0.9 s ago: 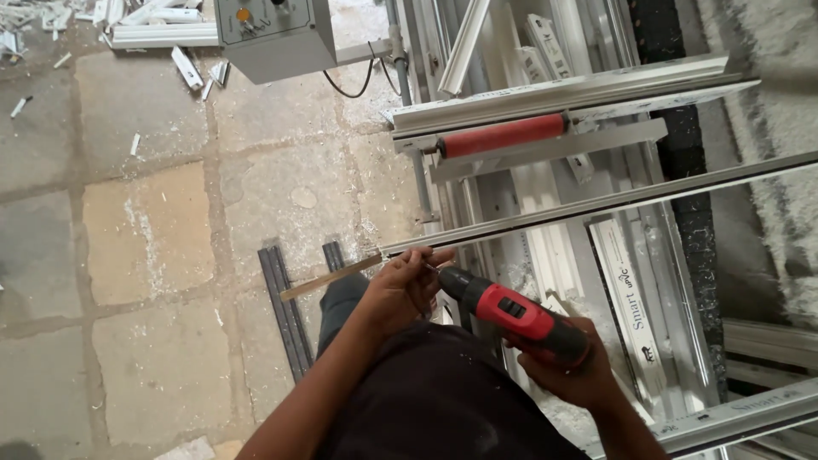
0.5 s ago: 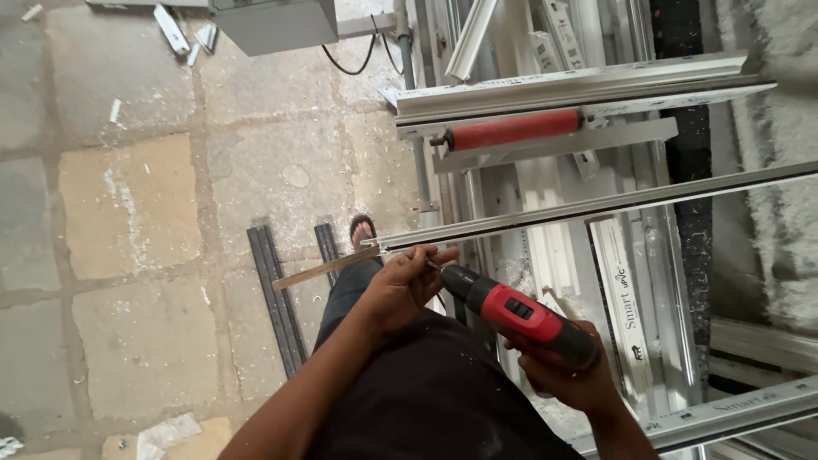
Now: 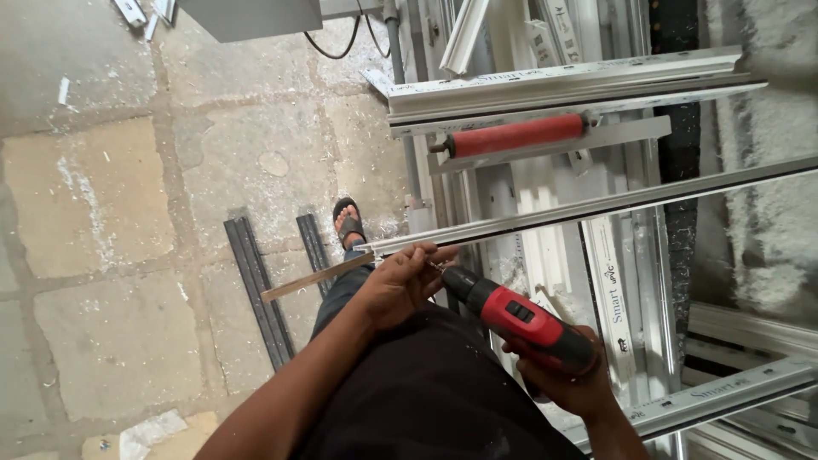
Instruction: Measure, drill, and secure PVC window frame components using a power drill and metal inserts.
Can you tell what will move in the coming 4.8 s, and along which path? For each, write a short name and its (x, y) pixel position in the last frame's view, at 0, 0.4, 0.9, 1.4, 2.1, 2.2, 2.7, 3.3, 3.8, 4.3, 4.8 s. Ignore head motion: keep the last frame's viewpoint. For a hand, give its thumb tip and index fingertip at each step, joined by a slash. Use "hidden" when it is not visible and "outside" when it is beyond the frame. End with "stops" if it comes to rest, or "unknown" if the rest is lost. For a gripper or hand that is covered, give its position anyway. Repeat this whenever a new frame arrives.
red and black cordless drill: (524, 318) (489, 326) (456, 290) (435, 275) (434, 274) (433, 273) (433, 275) (428, 279) (423, 268) (414, 282) (406, 270)
long white PVC frame profile: (594, 207) (594, 207) (594, 207) (594, 207) (573, 216) (575, 217) (573, 221) (563, 225) stops
small metal screw: (436, 267) (426, 273) (413, 261) (409, 261) (387, 249) (386, 248) (384, 249) (383, 251) hidden hidden hidden
left hand: (417, 248)/(432, 249) (419, 265)/(429, 270) (414, 265)/(422, 262) (410, 268)/(420, 265) (399, 285)/(387, 239) (398, 279)/(390, 252) (395, 276)/(391, 261) (391, 279)/(392, 267) (395, 281)/(392, 263) stops
right hand: (524, 362)/(521, 337) (502, 354)/(495, 307) (464, 320)/(451, 273) (441, 304)/(429, 263) (448, 307)/(434, 272) (448, 308)/(435, 274) (443, 308)/(432, 272) (430, 304)/(424, 256) (425, 296)/(419, 246) (427, 294)/(410, 245) (423, 289)/(407, 230)

